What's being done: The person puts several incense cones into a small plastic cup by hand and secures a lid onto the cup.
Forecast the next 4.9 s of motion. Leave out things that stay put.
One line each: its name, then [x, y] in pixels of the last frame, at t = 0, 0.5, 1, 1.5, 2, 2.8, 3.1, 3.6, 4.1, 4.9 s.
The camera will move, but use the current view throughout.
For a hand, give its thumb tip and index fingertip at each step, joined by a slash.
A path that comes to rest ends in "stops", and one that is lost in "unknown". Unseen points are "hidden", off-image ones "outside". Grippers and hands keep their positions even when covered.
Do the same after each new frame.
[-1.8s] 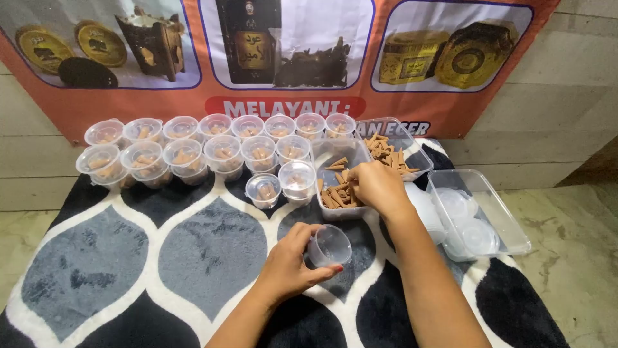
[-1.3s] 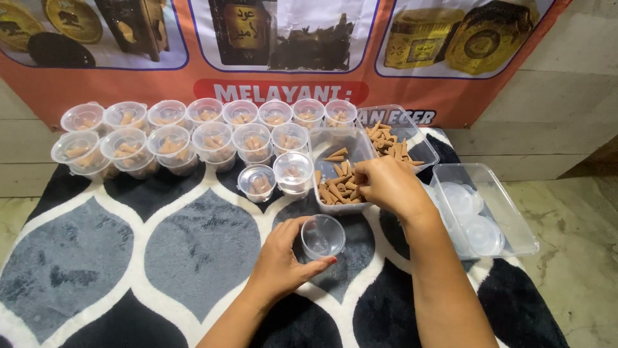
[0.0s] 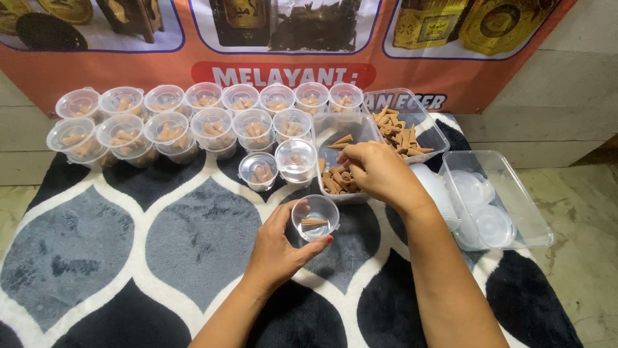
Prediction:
brown incense cone: hidden hidden hidden hidden [304, 215] [314, 231] stops
right hand: [354, 163]/[341, 164] [345, 165]/[348, 182] [346, 162]/[350, 182] [351, 160]/[351, 178] [305, 212]/[323, 225] [341, 161]/[351, 183] [330, 169]/[337, 195] [327, 169]/[339, 190] [336, 174]/[346, 194] [351, 191]/[350, 188]

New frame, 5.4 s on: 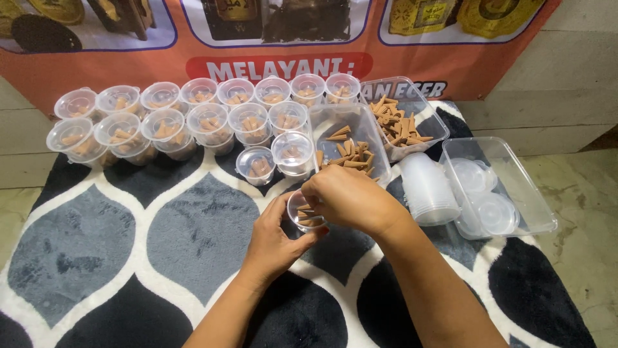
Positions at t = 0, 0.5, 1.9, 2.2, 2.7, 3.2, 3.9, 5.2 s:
right hand: [318, 211]/[318, 212] [356, 165]/[349, 175] [294, 186]/[314, 217] [294, 200]/[320, 223] [331, 149]/[341, 171] [321, 151]/[324, 179] [318, 148]/[334, 184] [501, 183]/[495, 173]

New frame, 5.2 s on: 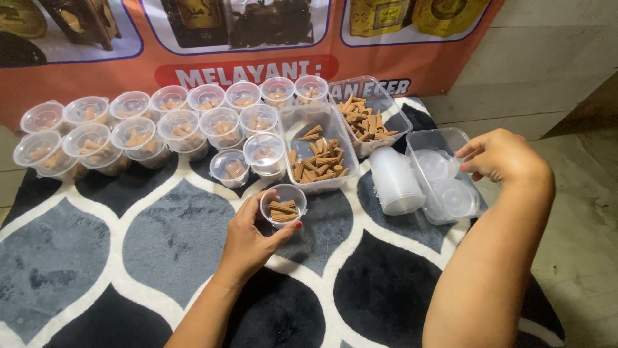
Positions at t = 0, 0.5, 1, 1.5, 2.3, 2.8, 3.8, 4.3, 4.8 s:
small clear plastic cup: [283, 206] [283, 205] [288, 207] [283, 206] [281, 207] [282, 208] [294, 221] [293, 219] [287, 216]
round clear plastic lid: hidden [432, 163] [412, 170] [340, 245] [334, 234] [337, 228] [294, 219] [295, 216] [287, 212]
left hand: [296, 226]/[277, 192] [296, 225]/[277, 193] [301, 227]/[283, 195] [298, 226]/[273, 195] [297, 227]/[272, 194] [298, 227]/[273, 195] [311, 247]/[288, 202] [284, 219]/[285, 194] [280, 213]/[273, 191]
right hand: [462, 170]/[456, 162] [442, 163]/[445, 157] [424, 155]/[424, 158] [344, 274]/[342, 228] [342, 259]/[332, 234] [335, 254]/[330, 220] [290, 247]/[285, 220] [292, 242]/[283, 219] [292, 213]/[296, 191]

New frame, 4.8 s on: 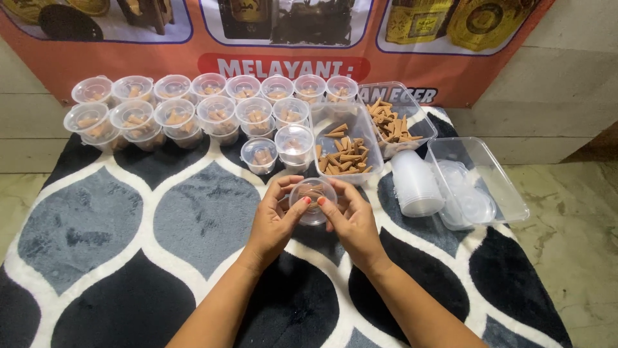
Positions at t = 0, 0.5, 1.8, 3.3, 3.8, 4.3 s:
left hand: [306, 199]/[301, 179] [311, 201]/[302, 179] [308, 203]/[299, 185] [305, 205]/[302, 184] [305, 212]/[294, 187] [303, 205]/[299, 191]
right hand: [319, 200]/[324, 180] [316, 200]/[318, 179] [318, 203]/[329, 181] [316, 206]/[322, 191] [321, 199]/[324, 190] [322, 201]/[329, 196]

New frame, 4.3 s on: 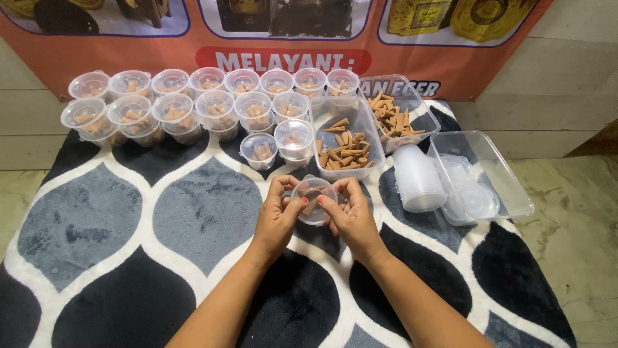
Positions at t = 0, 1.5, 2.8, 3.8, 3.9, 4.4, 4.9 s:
left hand: [303, 201]/[298, 188] [307, 199]/[306, 181] [315, 205]/[304, 179] [312, 203]/[301, 181] [314, 204]/[301, 183] [308, 195]/[307, 184] [316, 206]/[306, 180]

